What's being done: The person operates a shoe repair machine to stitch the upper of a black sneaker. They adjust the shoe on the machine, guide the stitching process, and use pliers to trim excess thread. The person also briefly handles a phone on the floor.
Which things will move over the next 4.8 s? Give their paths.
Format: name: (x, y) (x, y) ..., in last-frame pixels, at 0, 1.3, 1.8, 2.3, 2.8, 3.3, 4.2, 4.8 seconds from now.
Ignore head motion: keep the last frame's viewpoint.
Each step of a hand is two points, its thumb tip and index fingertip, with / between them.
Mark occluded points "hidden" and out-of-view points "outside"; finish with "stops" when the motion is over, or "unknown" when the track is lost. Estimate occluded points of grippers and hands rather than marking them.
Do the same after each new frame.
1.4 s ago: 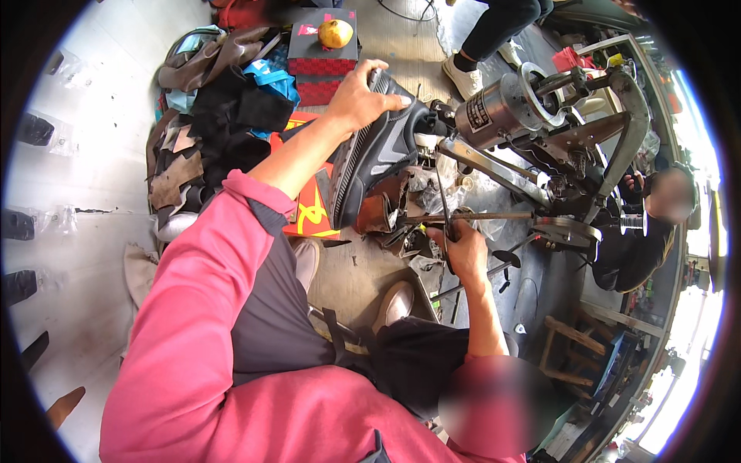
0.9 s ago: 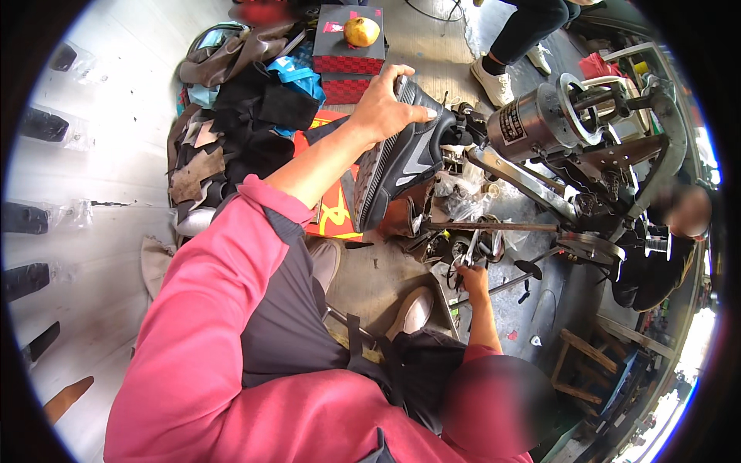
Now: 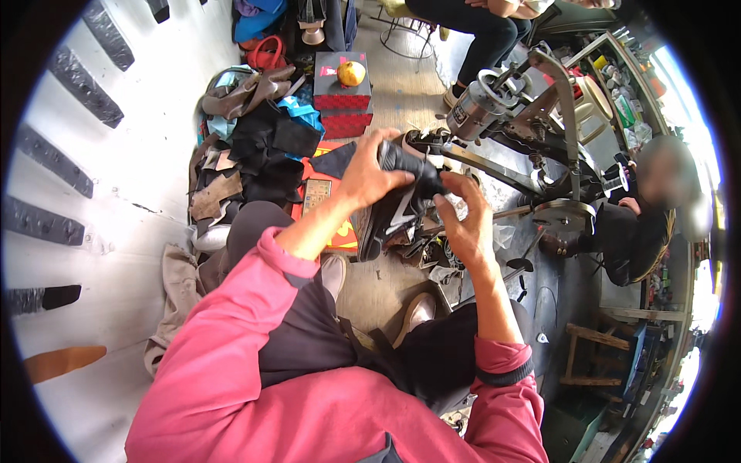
black sneaker with grey stripes: (397, 199) (415, 230) (403, 208) (407, 207) (392, 203) (399, 200) (390, 201) (398, 206)
left hand: (408, 178)/(394, 133) (383, 219)/(414, 236) (365, 209)/(391, 214) (380, 220)/(385, 208) (377, 216)/(373, 198) (386, 223)/(372, 193) (379, 218)/(368, 195) (384, 223)/(374, 200)
right hand: (441, 199)/(446, 179) (407, 287)/(415, 269) (410, 284)/(419, 258) (419, 248)/(416, 255) (443, 238)/(436, 252) (417, 254)/(414, 251) (441, 237)/(430, 243) (420, 242)/(420, 244)

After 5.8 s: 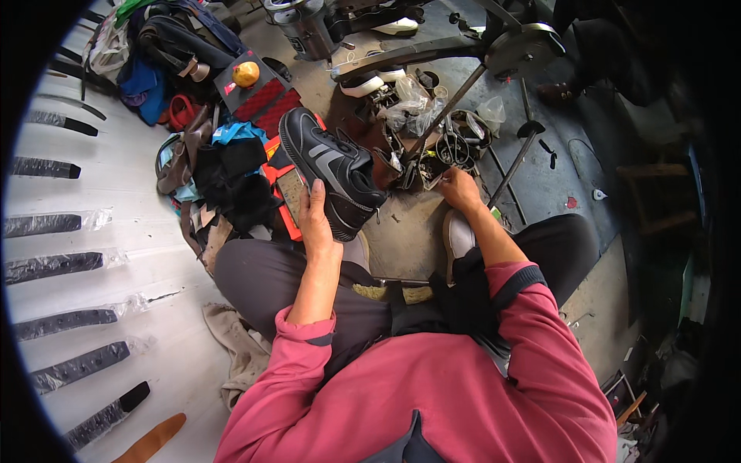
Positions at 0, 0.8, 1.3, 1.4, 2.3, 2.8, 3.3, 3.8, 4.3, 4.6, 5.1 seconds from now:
black sneaker with grey stripes: (329, 169) (336, 170) (340, 160) (336, 156) (326, 157) (329, 158) (330, 159) (326, 153) stops
large black-handled scissors: (450, 140) (445, 134) (374, 198) (322, 263) (341, 279) (352, 267) (360, 259) (392, 252) (398, 257) (403, 254) (405, 256)
right hand: (440, 180)/(447, 176) (443, 153)/(451, 163) (426, 184)/(423, 201) (431, 213)/(415, 252) (426, 212)/(399, 267) (430, 209)/(402, 267) (427, 210)/(400, 261) (406, 244)/(428, 252) (412, 255)/(422, 268) (414, 254)/(421, 270) (411, 253)/(415, 274)

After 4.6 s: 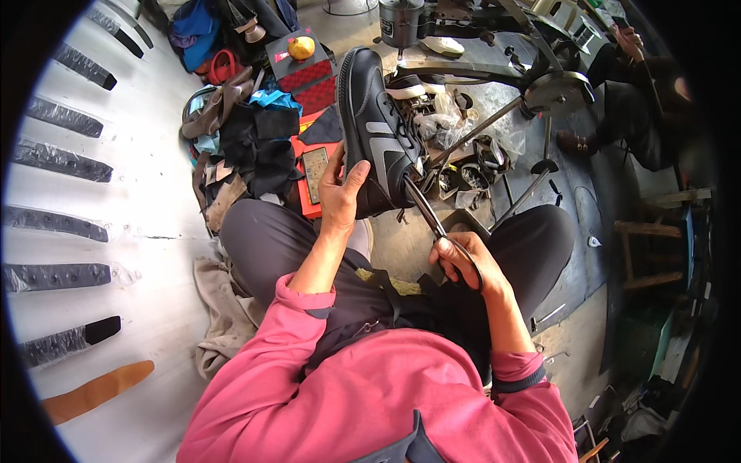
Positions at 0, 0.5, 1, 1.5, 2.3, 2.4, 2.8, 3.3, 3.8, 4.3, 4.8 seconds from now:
black sneaker with grey stripes: (375, 132) (372, 134) (382, 139) (360, 150) (367, 156) (372, 156) (387, 171) (397, 171) (397, 164) (396, 182) (403, 188)
large black-handled scissors: (439, 229) (435, 231) (436, 230) (457, 218) (451, 214) (452, 213) (471, 187) (467, 170) (484, 161) stops
left hand: (364, 162)/(353, 140) (358, 162)/(352, 142) (363, 166)/(362, 144) (344, 158)/(351, 148) (348, 160)/(363, 155) (351, 160)/(364, 157) (369, 173)/(375, 173) (381, 170)/(383, 170) (380, 166)/(380, 165) (379, 180)/(382, 177) (380, 185)/(391, 186)
right hand: (435, 241)/(434, 262) (435, 239)/(429, 264) (433, 232)/(428, 265) (447, 213)/(434, 238) (438, 218)/(442, 223) (440, 219)/(444, 225) (457, 195)/(462, 199) (459, 176)/(470, 171) (422, 171)/(430, 164) (402, 222)/(419, 198) (398, 227)/(394, 219)

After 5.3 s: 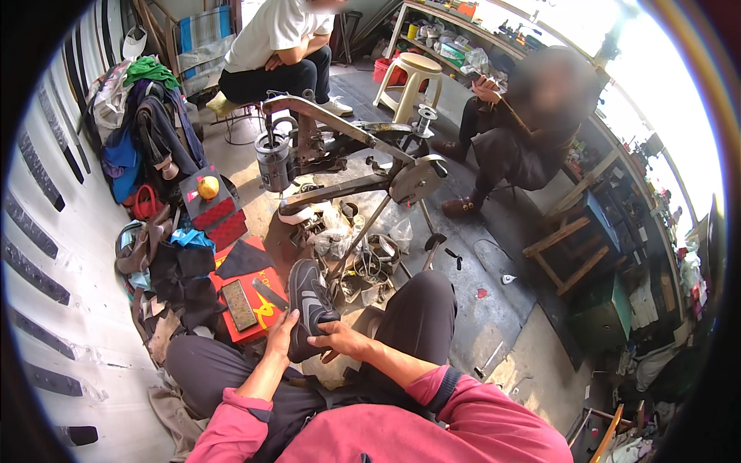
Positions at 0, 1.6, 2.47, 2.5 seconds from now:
black sneaker with grey stripes: (310, 308) (312, 330) (300, 338) (300, 339)
left hand: (294, 311)/(300, 308) (318, 355)/(330, 342) (311, 357)/(318, 346) (311, 357)/(318, 346)
right hand: (308, 339)/(305, 337) (329, 369)/(334, 357) stops

